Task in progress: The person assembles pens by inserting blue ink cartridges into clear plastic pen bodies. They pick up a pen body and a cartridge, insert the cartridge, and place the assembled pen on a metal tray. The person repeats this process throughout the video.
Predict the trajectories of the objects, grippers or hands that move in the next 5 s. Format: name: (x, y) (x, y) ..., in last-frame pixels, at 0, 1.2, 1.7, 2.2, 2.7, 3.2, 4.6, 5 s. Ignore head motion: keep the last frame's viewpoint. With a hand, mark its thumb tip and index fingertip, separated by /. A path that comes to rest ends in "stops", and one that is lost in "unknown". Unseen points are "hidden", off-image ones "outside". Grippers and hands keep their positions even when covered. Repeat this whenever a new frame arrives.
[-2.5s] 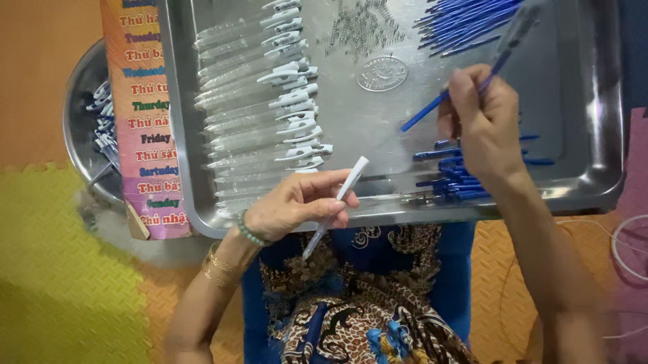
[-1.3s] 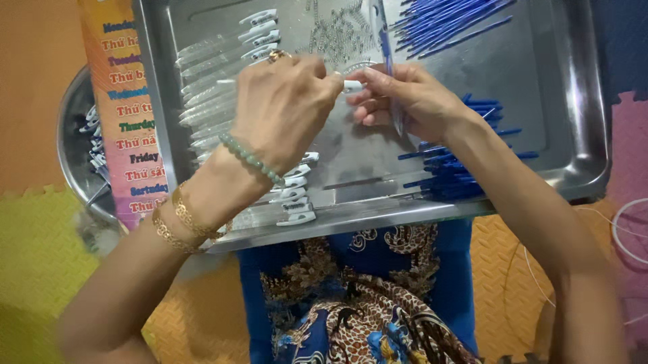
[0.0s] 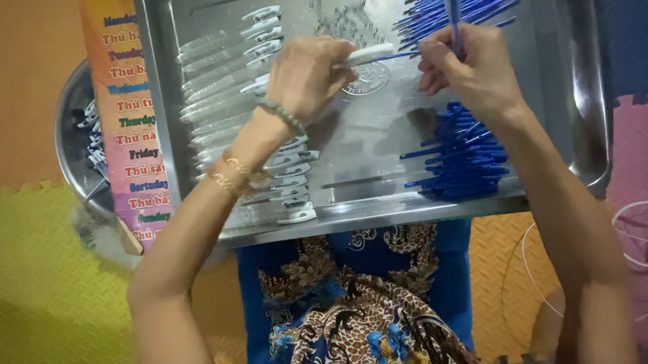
clear pen with white clip and blue button: (455, 24) (537, 9) (528, 11) (538, 10) (438, 134) (411, 155) (428, 164) (428, 179)
thin blue ink cartridge: (407, 55) (464, 40) (464, 40) (464, 40) hidden hidden hidden hidden
clear pen body with white clip: hidden hidden hidden (127, 164) (264, 183) (309, 180) (323, 180) (325, 178)
blue plastic pen plunger: hidden hidden hidden (111, 111) (273, 115) (311, 122) (323, 118) (323, 117)
left hand: (349, 68)/(347, 63) (131, 89)/(136, 75) (160, 133)/(166, 124) (122, 131)/(119, 106) (258, 148)/(286, 131) (303, 155)/(322, 149) (319, 155)/(339, 147) (322, 158)/(336, 145)
right hand: (423, 43)/(423, 60) (507, 16)/(500, 16) (500, 26)/(496, 24) (506, 17)/(501, 25) (382, 138)/(362, 147) (334, 164)/(343, 155) (345, 163)/(355, 160) (334, 166)/(348, 163)

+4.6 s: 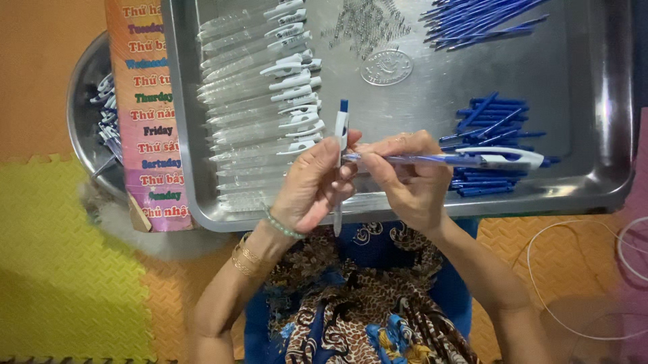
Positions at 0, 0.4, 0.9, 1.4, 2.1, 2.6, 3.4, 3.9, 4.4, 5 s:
clear pen with white clip and blue button: (452, 159) (451, 174) (389, 232) (438, 220) (563, 35) (509, 53) (501, 25) (496, 25) (520, 20) (548, 12)
clear pen body with white clip: (339, 170) (341, 167) (345, 164) (347, 164) (339, 176) (338, 138) (288, 58) (358, 60) (355, 17) (264, 74)
blue plastic pen plunger: (344, 106) (343, 105) (349, 97) (362, 101) (476, 87) hidden hidden hidden hidden hidden
thin blue ink cartridge: hidden hidden hidden hidden hidden hidden (441, 59) (446, 62) (471, 45) (482, 54)
left hand: (337, 143)/(357, 137) (339, 147)/(354, 135) (344, 140)/(356, 129) (350, 138)/(363, 128) (368, 161)/(386, 138) (378, 118)/(375, 113) (331, 63)/(324, 63) (408, 62)/(395, 55) (376, 24)/(356, 28) (312, 73)/(308, 63)
right hand: (366, 152)/(376, 150) (354, 155)/(369, 152) (352, 176)/(348, 185) (380, 174)/(377, 179) (515, 43)/(506, 76) (480, 89)/(459, 81) (466, 57)/(457, 62) (463, 52)/(461, 68) (500, 31)/(510, 47) (535, 19)/(536, 0)

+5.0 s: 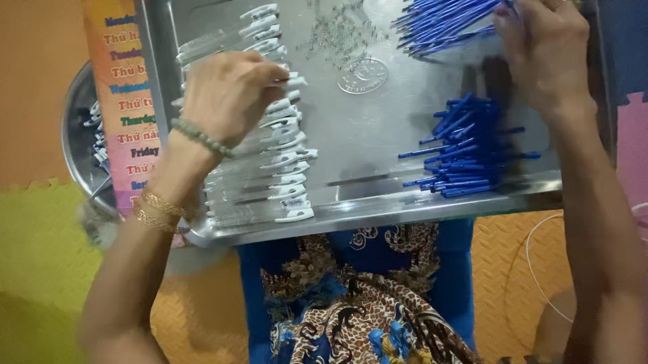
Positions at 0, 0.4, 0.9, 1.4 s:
left hand: (287, 87)/(284, 77) (236, 93)/(244, 78) (172, 144)/(165, 122) (169, 150)/(177, 124)
right hand: (501, 20)/(499, 2) (494, 22)/(502, 15) (494, 32)/(491, 21) (495, 35)/(501, 30)

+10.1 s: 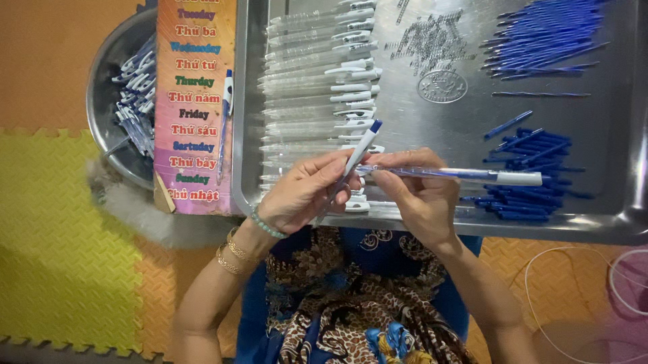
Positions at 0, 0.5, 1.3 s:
clear pen with white clip and blue button: (456, 174) (460, 180) (475, 204)
clear pen with white clip and blue button: (346, 174) (358, 173) (369, 178)
left hand: (341, 162)/(361, 150) (355, 170)/(366, 154) (368, 170)/(385, 157)
right hand: (377, 172)/(385, 162) (375, 172)/(384, 166) (444, 150)/(430, 144)

